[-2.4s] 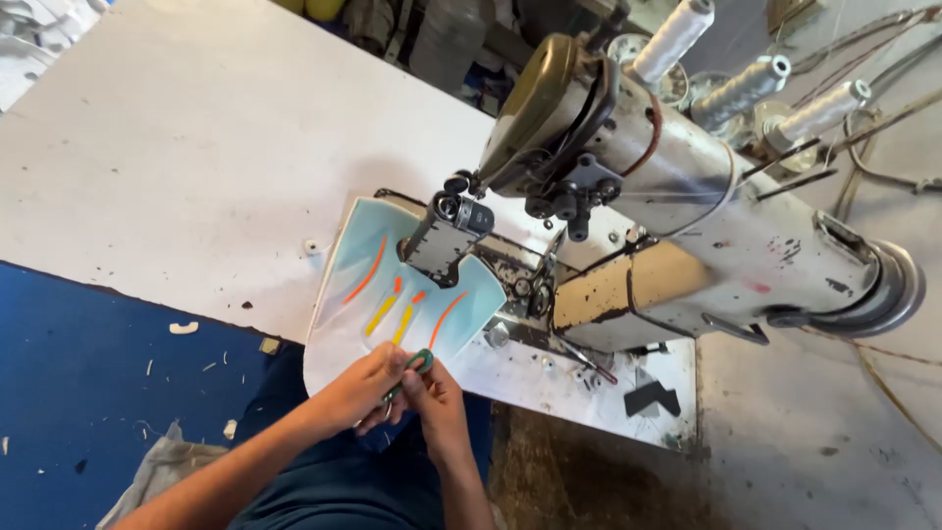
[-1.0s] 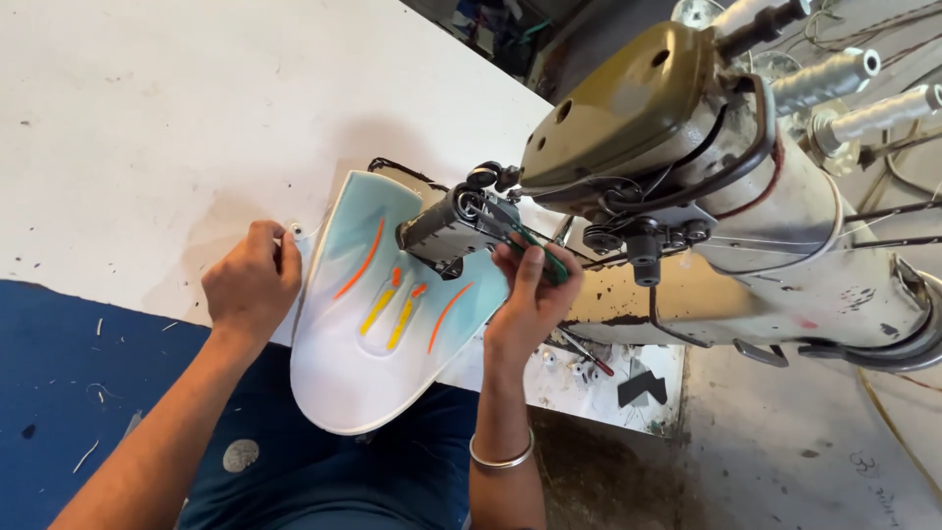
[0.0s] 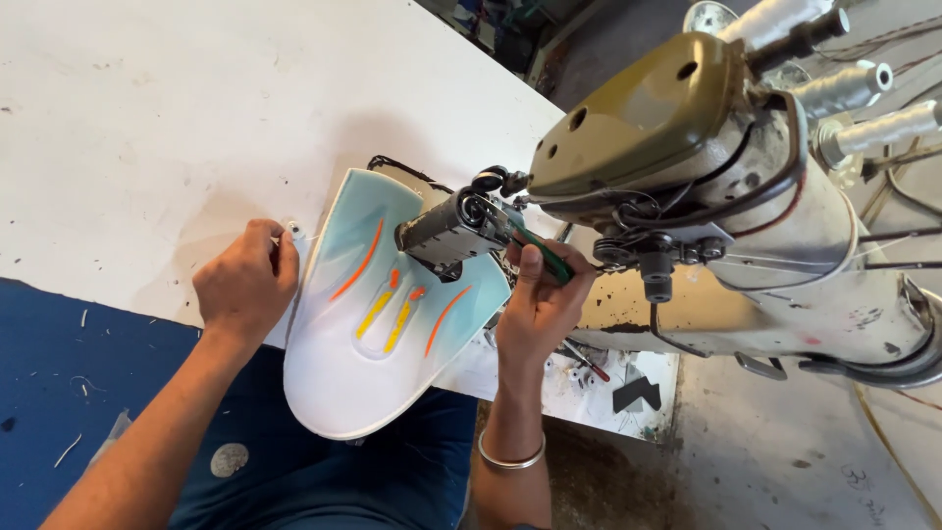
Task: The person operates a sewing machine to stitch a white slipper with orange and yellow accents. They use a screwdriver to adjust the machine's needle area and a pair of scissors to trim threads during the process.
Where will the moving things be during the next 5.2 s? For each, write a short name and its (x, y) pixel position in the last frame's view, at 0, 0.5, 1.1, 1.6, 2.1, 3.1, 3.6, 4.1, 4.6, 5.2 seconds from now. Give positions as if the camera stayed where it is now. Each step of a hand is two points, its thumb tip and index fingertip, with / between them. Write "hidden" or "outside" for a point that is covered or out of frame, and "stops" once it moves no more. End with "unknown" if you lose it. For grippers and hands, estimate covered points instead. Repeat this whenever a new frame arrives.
green-handled thread snips: (536, 247) (534, 266) (474, 317) (471, 316) (471, 318) (523, 324) (523, 320) (533, 308) (528, 301) (528, 301)
sewing machine handwheel: (910, 350) (910, 350) (910, 350) (910, 350) (910, 350) (910, 350) (910, 350) (910, 350) (914, 332) (912, 332)
left hand: (286, 238)/(276, 240) (285, 239)/(274, 242) (471, 202)/(486, 176) (467, 199)/(483, 203) (450, 204)/(463, 190) (462, 188)/(456, 183) (479, 195)/(477, 194) (471, 193)/(472, 186) (474, 203)/(475, 190) (470, 210)/(469, 197)
right hand: (535, 253)/(551, 248) (544, 284)/(561, 281) (484, 327)/(493, 319) (481, 325)/(488, 318) (480, 325)/(485, 318) (523, 327)/(527, 324) (520, 326)/(524, 316) (532, 312)/(544, 300) outside/(911, 322) outside/(911, 309)

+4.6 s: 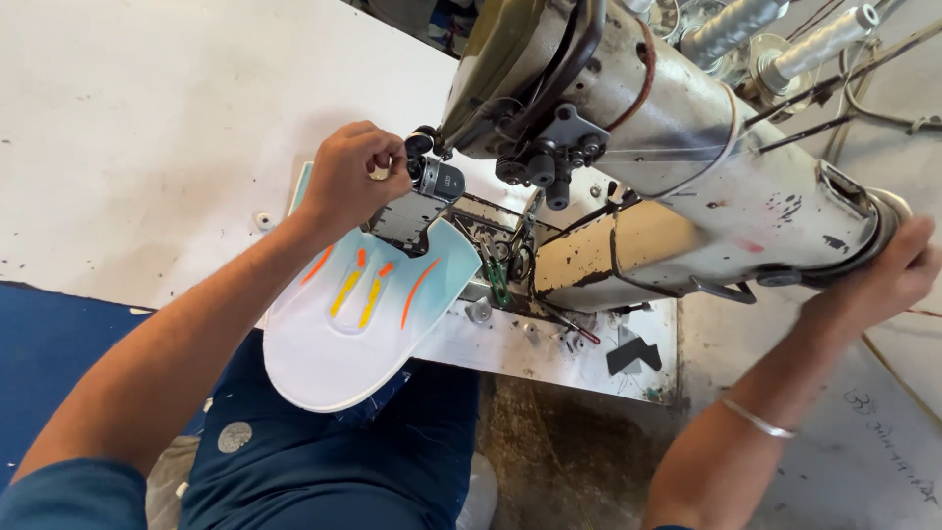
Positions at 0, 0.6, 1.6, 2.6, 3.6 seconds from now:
red-handled screwdriver: (573, 325) (573, 325) (573, 325) (573, 325) (458, 350)
sewing machine handwheel: (874, 240) (871, 239) (865, 241) (854, 230) (854, 230)
left hand: (404, 177)/(401, 163) (404, 184)/(399, 172) (395, 171)/(395, 166) (244, 270)/(243, 265) (414, 381)/(410, 346)
right hand: (911, 220)/(878, 235) (914, 235)/(876, 222) (881, 264)/(854, 241) (507, 331)/(516, 325) (484, 331)/(518, 309)

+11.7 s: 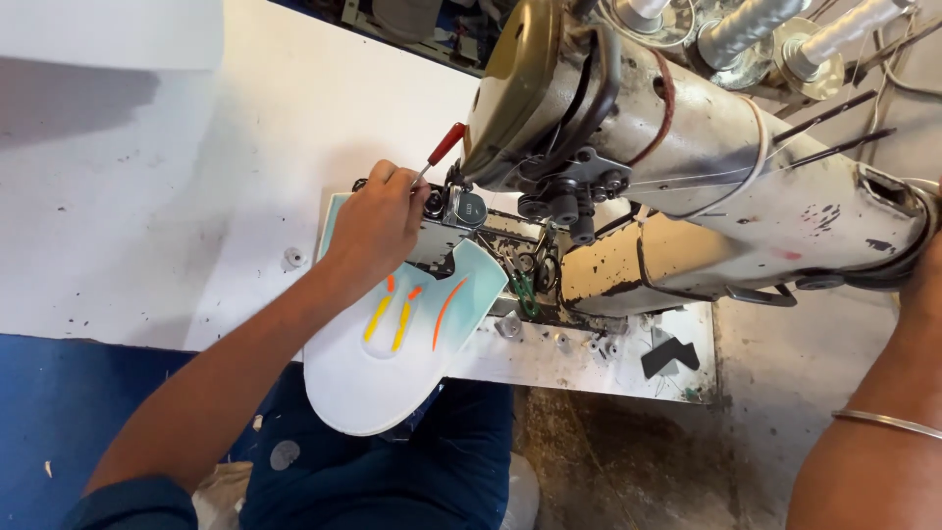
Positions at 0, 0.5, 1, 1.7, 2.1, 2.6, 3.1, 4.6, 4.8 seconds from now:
red-handled screwdriver: (436, 156) (433, 154) (429, 149) (419, 152) (420, 154) (343, 221) (389, 287) (377, 335) (414, 342)
sewing machine handwheel: hidden hidden (907, 237) (901, 237) (898, 229) (902, 231) (888, 228) (842, 257) (842, 257)
left hand: (419, 196)/(416, 193) (415, 203)/(410, 197) (420, 198)/(409, 194) (407, 197)/(401, 194) (406, 200)/(393, 196) (343, 252)/(358, 267) (382, 307)/(376, 281) (400, 217)/(398, 180) (407, 220)/(399, 183)

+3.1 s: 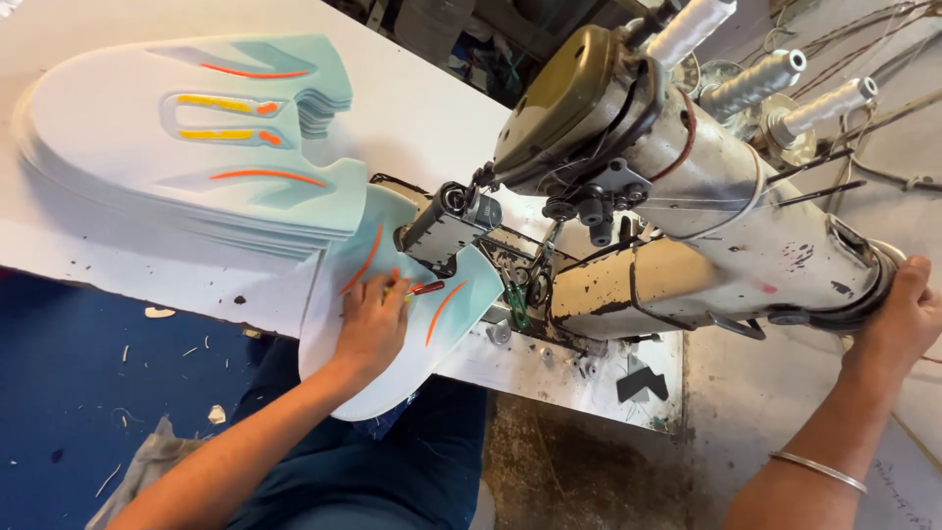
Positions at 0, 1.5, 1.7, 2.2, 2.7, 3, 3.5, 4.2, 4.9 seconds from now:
red-handled screwdriver: (417, 290) (399, 334) (431, 346) (465, 368) (492, 249) (482, 233) (492, 280) (480, 240) (459, 230)
sewing machine handwheel: (871, 290) (835, 303) stops
left hand: (407, 308)/(406, 282) (450, 222)/(457, 189) (456, 226)/(458, 191) (446, 198)/(459, 167) (358, 296)/(366, 276) stops
right hand: (921, 265)/(877, 273) (408, 349)/(409, 337) (438, 357)/(436, 350) (464, 383)/(464, 371) (508, 265)/(510, 253) (495, 240)/(495, 238) (499, 301)/(504, 285) (491, 277)/(492, 255) (452, 277)/(462, 241)

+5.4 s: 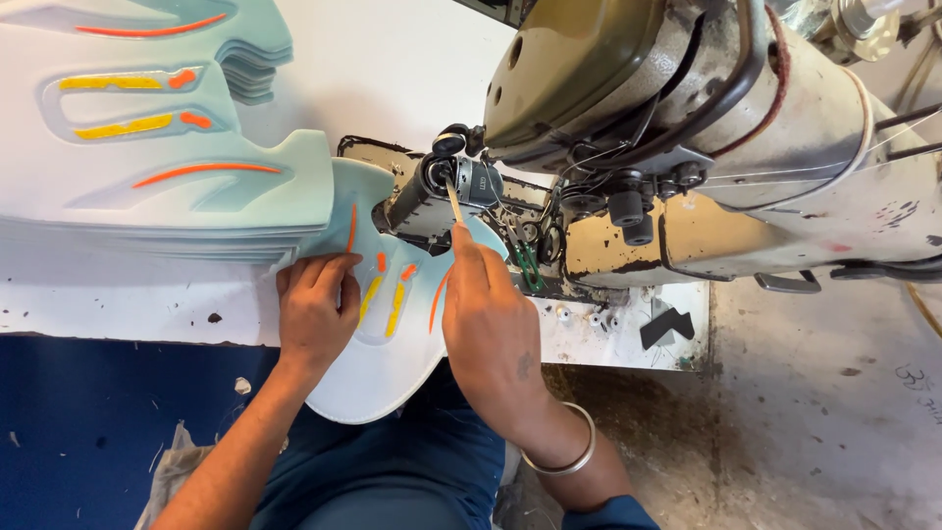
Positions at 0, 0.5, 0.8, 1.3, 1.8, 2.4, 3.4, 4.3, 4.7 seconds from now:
red-handled screwdriver: (456, 211) (453, 207) (449, 206) (447, 211) (444, 213) (444, 215) (442, 217) (454, 217) (491, 241)
left hand: (348, 278)/(355, 260) (348, 278)/(356, 261) (348, 280)/(354, 261) (347, 283)/(354, 264) (425, 189)/(436, 170) (400, 190)/(412, 166) (409, 179)/(403, 171) (392, 169)/(387, 169) (344, 271)/(341, 262)
right hand: (457, 275)/(459, 229) (446, 271)/(453, 223) (430, 272)/(445, 222) (431, 279)/(449, 224) (429, 283)/(445, 225) (432, 286)/(445, 228) (434, 283)/(443, 231) (450, 287)/(456, 232) (500, 281)/(496, 253)

